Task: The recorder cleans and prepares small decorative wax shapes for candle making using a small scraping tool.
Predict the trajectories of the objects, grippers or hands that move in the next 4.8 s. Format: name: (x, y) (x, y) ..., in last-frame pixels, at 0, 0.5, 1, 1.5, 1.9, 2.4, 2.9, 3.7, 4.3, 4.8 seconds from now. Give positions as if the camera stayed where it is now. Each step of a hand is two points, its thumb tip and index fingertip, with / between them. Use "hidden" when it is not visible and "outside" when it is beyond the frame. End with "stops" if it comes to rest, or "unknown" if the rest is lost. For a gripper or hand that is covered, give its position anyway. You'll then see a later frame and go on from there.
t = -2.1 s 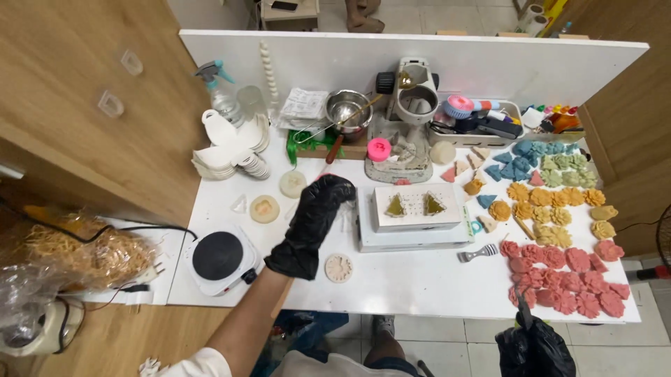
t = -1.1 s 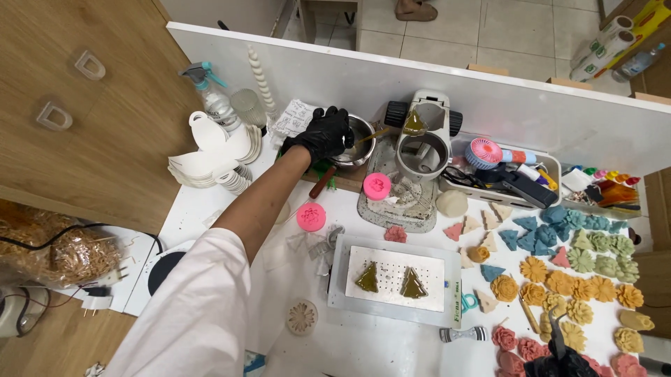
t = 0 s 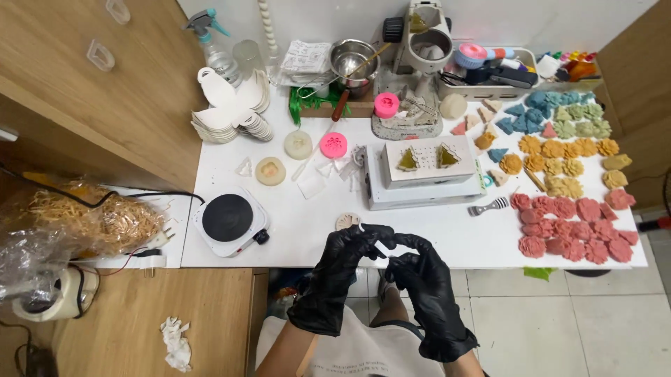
metal tweezers: (384, 250) (377, 271) (414, 239) (409, 230) stops
short candle wick: hidden hidden hidden hidden hidden hidden (508, 134) (420, 186) (434, 182) (444, 179)
left hand: (372, 235)/(390, 232) (360, 274)/(375, 254) (335, 323)/(346, 281) (499, 192)/(495, 167) (479, 91)/(488, 103) (470, 110)/(478, 121) (505, 148)/(512, 127) (424, 190)/(424, 186) (429, 190)/(428, 189) (447, 190)/(444, 165)
right hand: (397, 266)/(397, 240) (399, 281)/(393, 272) (430, 230)/(423, 238) (525, 173)/(517, 180) (565, 68)/(561, 61) (549, 60)/(544, 63) (516, 138)/(499, 136) (432, 205)/(424, 195) (445, 191)/(436, 194) (456, 180)/(450, 184)

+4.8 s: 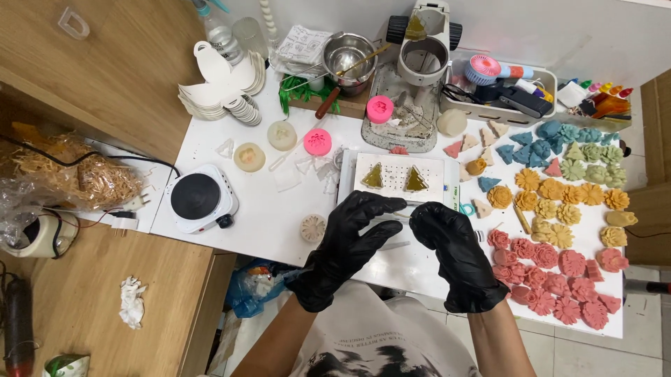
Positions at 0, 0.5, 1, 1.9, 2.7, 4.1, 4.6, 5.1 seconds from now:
metal tweezers: (395, 245) (395, 245) (395, 245) (395, 245) (395, 245) (395, 245) (395, 245) (408, 230)
short candle wick: (404, 215) (407, 224) (409, 224) (428, 181) (428, 181) (429, 185) hidden hidden
left hand: (397, 229)/(398, 202) (398, 230)/(399, 224) (397, 232)/(398, 223) (353, 220)/(346, 195) (347, 223)/(343, 200) (339, 221)/(337, 199) (324, 218)/(323, 200) (306, 211)/(304, 194)
right hand: (421, 215)/(415, 218) (419, 230)/(415, 225) (417, 232)/(417, 226) (433, 188)/(430, 178) (430, 182)/(430, 177) (437, 195)/(433, 184) (452, 208)/(461, 191) (381, 255)/(378, 245)

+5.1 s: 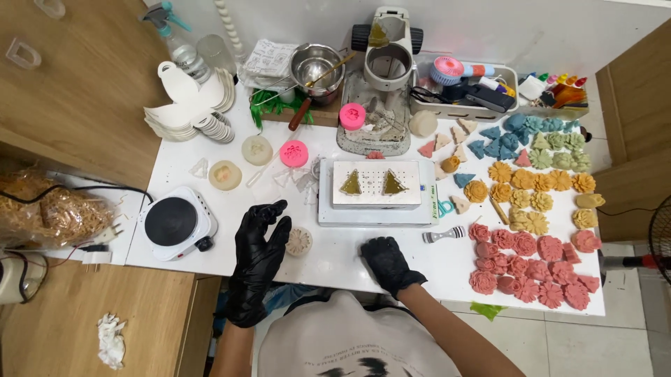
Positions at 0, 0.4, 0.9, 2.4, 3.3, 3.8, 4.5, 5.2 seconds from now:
metal tweezers: (392, 225) (408, 209) (426, 190) (415, 185) (355, 252) (350, 246) stops
round beige silicone mold: (298, 242) (298, 242) (298, 242) (298, 242) (298, 242) (286, 240) (120, 303) (152, 295)
left hand: (289, 222)/(285, 204) (328, 218)/(327, 203) (360, 204)/(361, 186) (336, 217)/(335, 203) (251, 243)/(247, 232) (282, 239)/(273, 226) (115, 313)/(107, 316) (147, 304)/(142, 299)
right hand: (370, 259)/(365, 250) (416, 266)/(408, 252) (436, 202)/(432, 197) (430, 195)/(432, 195) (364, 264)/(364, 253) (339, 291)/(331, 270) (250, 278)/(253, 248) (255, 256)/(263, 230)

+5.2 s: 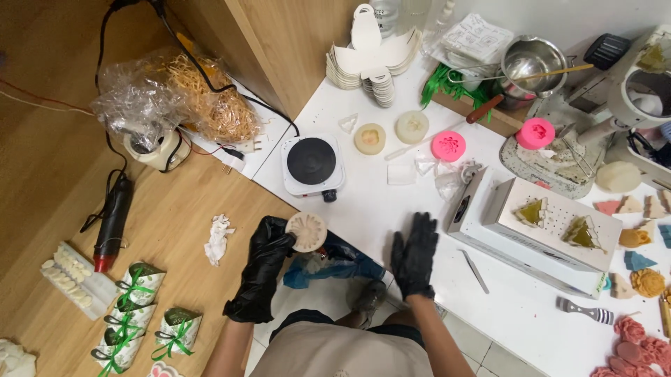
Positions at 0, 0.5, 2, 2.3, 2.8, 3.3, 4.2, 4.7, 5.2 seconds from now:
round beige silicone mold: (305, 231) (412, 225) hidden (461, 222) stops
empty clear tree mold: hidden hidden outside (631, 242) (619, 243) (619, 243) (619, 243) (619, 243) (605, 245)
empty clear tree mold: hidden hidden hidden (497, 171) (520, 179) (546, 189) (531, 206) (536, 206) (535, 214)
left hand: (293, 236)/(291, 229) (401, 220)/(403, 206) (620, 210)/(636, 172) (464, 175)/(464, 160) (440, 172)/(442, 154) (538, 203)/(538, 186) (515, 199)/(539, 192) (514, 219)/(547, 191) (524, 237)/(553, 199)
right hand: (390, 236)/(408, 215) (431, 307)/(423, 305) outside (646, 245)/(641, 238) outside outside outside/(669, 314) (636, 264)/(639, 229) (606, 262)/(608, 233)

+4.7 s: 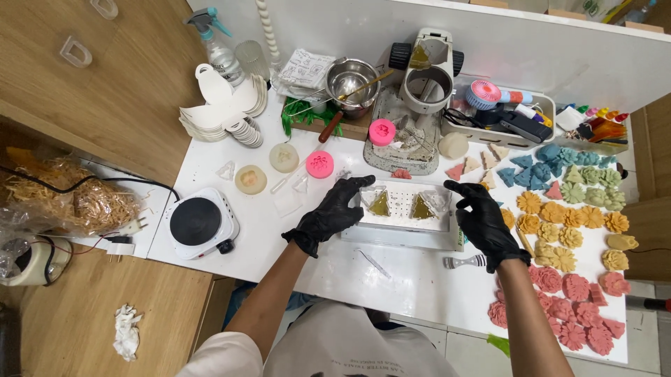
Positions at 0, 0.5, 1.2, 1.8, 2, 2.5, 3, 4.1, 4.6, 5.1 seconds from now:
tree mold with green wax: (420, 208) (415, 212) (412, 218) (404, 216) (404, 217) (405, 215) stops
empty clear tree mold: (436, 201) (429, 206) (426, 211) (420, 205) stops
empty clear tree mold: hidden hidden hidden (331, 205) (331, 205) (331, 205) (331, 205) (331, 205) (360, 214) (396, 224)
left hand: (358, 213)/(371, 180) (370, 224)/(376, 186) (379, 229)/(386, 189) (382, 229)/(396, 192) (383, 229)/(400, 192) (390, 230)/(408, 190) (389, 228)/(408, 191) (300, 190)/(291, 169) (325, 215)/(325, 193) (409, 239)/(392, 198)
right hand: (457, 212)/(446, 185) (436, 220)/(429, 196) (434, 225)/(435, 191) (415, 231)/(422, 224) (415, 230)/(421, 222) (416, 227)/(421, 220) (441, 223)/(443, 200) (459, 226)/(464, 201) (471, 241)/(473, 224) (410, 226)/(409, 208)

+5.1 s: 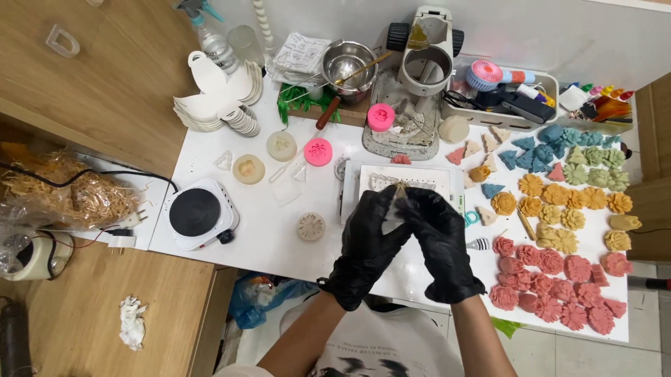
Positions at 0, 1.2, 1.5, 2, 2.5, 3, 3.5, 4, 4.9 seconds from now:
empty clear tree mold: (395, 212) (417, 175) stops
empty clear tree mold: (300, 174) (300, 174) (300, 174) (284, 156) (384, 166) (379, 167) stops
left hand: (410, 227)/(391, 185) (372, 205)/(345, 165) (296, 194)/(285, 176) (295, 165)/(284, 148) (376, 169)/(389, 156) (375, 156)/(385, 146) (374, 160)/(386, 152) (357, 162)/(360, 147) (366, 184)/(365, 166)
right hand: (410, 213)/(409, 195) (443, 164)/(433, 151) (494, 171)/(487, 160) (518, 227)/(509, 218) (488, 216)/(480, 206) (455, 165)/(445, 154) (434, 159)/(415, 160) (439, 164)/(425, 157) (429, 189)/(430, 176)

